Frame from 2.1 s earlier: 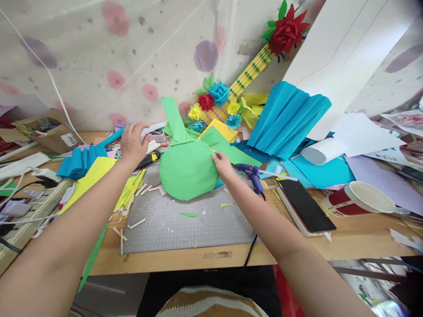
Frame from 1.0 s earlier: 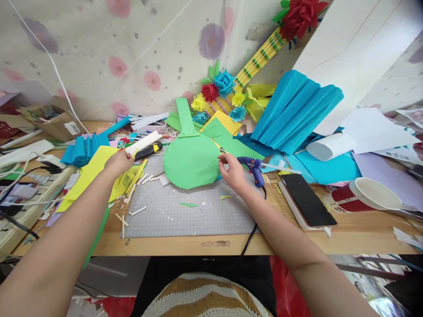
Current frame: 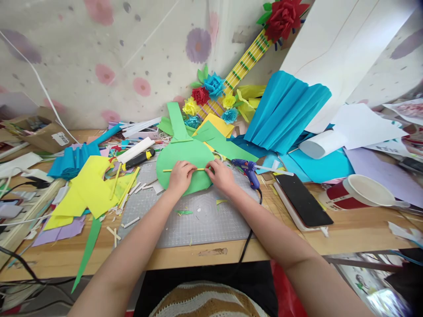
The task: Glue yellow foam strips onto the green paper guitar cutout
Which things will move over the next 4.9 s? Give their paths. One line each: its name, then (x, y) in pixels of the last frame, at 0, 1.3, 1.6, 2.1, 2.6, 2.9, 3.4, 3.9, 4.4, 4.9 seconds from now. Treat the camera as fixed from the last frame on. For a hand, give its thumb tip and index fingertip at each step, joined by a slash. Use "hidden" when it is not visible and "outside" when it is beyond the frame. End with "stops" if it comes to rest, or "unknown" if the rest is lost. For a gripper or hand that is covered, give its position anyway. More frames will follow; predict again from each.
green paper guitar cutout: (184, 159) (191, 185) stops
blue hot glue gun: (248, 168) (248, 168) (248, 168) (245, 167) (245, 167) (244, 168) (244, 169) (243, 167) stops
yellow foam strip: (186, 170) (185, 170) (185, 170) (185, 170) (152, 151) (117, 173) (116, 169) (128, 167) (133, 146) (186, 160)
left hand: (195, 169)/(198, 171) (188, 169)/(197, 167) (189, 168)/(196, 167) (189, 169)/(195, 168) (151, 155)/(151, 153) (121, 175)/(110, 179) (128, 172)/(119, 174) (137, 173)/(125, 171) (144, 137)/(149, 146) (196, 154)/(190, 157)
right hand: (206, 169)/(206, 169) (237, 180)/(237, 182) (252, 178)/(264, 181) (240, 172)/(246, 174) (240, 172)/(245, 174) (239, 173)/(245, 176) (239, 172)/(244, 174) (237, 171)/(242, 172) stops

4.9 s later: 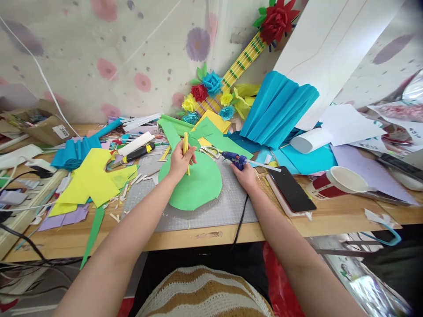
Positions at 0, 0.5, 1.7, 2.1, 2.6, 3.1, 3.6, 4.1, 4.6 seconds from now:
yellow foam strip: (186, 151) (180, 152) (187, 161) (181, 154) (183, 154) (186, 154) (182, 146) (179, 147) (176, 137)
left hand: (195, 145)/(189, 149) (190, 150)/(189, 151) (194, 161)/(186, 170) (182, 157)/(180, 158) (185, 157)/(181, 153) (183, 157)/(183, 156) (179, 149)/(181, 144) (177, 146)/(178, 147) (181, 138)/(178, 140)

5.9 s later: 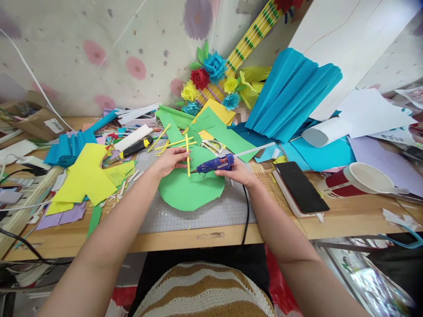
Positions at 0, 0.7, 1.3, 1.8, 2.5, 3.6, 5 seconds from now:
blue hot glue gun: (217, 164) (217, 164) (218, 162) (219, 161) (222, 158) (227, 153) (244, 145)
yellow foam strip: (188, 156) (188, 155) (190, 158) (191, 160) (191, 163) (190, 166) (182, 165)
left hand: (192, 155)/(190, 153) (191, 155)/(189, 154) (193, 158)/(192, 156) (196, 160)/(195, 158) (196, 162)/(195, 161) (195, 166)/(194, 164) (188, 166)/(187, 162)
right hand: (215, 173)/(211, 166) (214, 174)/(210, 168) (214, 172)/(213, 166) (215, 170)/(214, 165) (217, 166)/(215, 160) (220, 160)/(221, 158) (235, 150)/(237, 150)

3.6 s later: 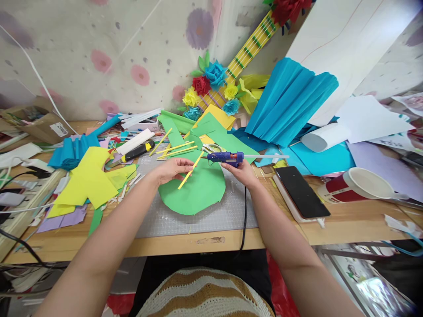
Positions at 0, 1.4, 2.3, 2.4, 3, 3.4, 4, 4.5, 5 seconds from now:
blue hot glue gun: (227, 158) (244, 149) (240, 160) stops
yellow foam strip: (191, 170) (184, 169) (184, 162) stops
left hand: (196, 170)/(195, 168) (189, 170)/(188, 165) (183, 165)/(183, 162) (183, 164)/(183, 161) (184, 161)/(185, 159) (164, 149)/(165, 147) (165, 162)/(166, 160) (163, 160)/(163, 160) (168, 165)/(167, 165)
right hand: (221, 164)/(221, 162) (235, 154)/(238, 155) (238, 181)/(250, 178) (227, 175)/(235, 174) (202, 155)/(202, 154) stops

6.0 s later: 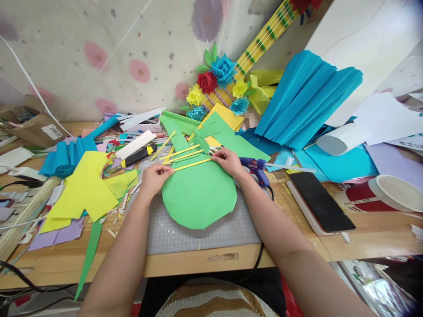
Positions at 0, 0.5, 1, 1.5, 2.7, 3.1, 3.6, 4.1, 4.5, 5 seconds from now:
yellow foam strip: (184, 157) (184, 157) (184, 157) (184, 157) (184, 157) (184, 157) (185, 159) (169, 172) (174, 182) (190, 185)
left hand: (173, 171)/(171, 172) (173, 171)/(173, 167) (162, 161)/(155, 162) (171, 167)/(158, 165) (127, 143)/(122, 145) (176, 156)/(176, 157) (181, 160)/(181, 158) (177, 164)/(175, 161) (180, 175)/(177, 171) (202, 176)/(199, 176)
right hand: (211, 158)/(214, 159) (212, 158)/(213, 159) (207, 158)/(206, 155) (204, 159)/(206, 154) (211, 154)/(210, 150) (210, 155)/(207, 153) (226, 169)/(221, 170) (250, 180)/(253, 185) (259, 173)/(273, 183) (206, 169)/(201, 169)

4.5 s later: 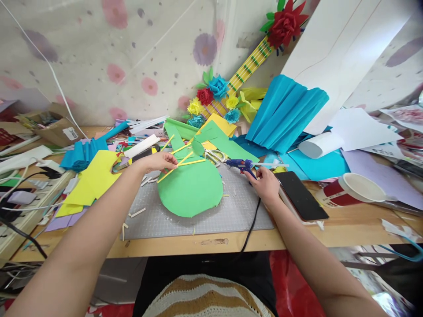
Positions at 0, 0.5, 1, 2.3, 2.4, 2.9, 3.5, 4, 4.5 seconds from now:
yellow foam strip: (175, 167) (188, 172) (183, 168) (185, 164) (186, 164) (194, 141) (197, 143) (192, 142) (192, 144)
yellow foam strip: (180, 149) (180, 149) (176, 150) (175, 151) (176, 151) (182, 154) (187, 162) stops
left hand: (180, 170)/(177, 167) (198, 171)/(196, 171) (172, 151)/(171, 151) (169, 155)/(168, 156) (171, 152)/(169, 157) (172, 163)/(170, 164) (179, 169)/(178, 166) stops
right hand: (247, 171)/(259, 180) (202, 166)/(198, 166) (196, 168)/(197, 166) (203, 163)/(205, 160) (204, 163)/(204, 160) (212, 154)/(209, 156) (211, 156)/(211, 158) stops

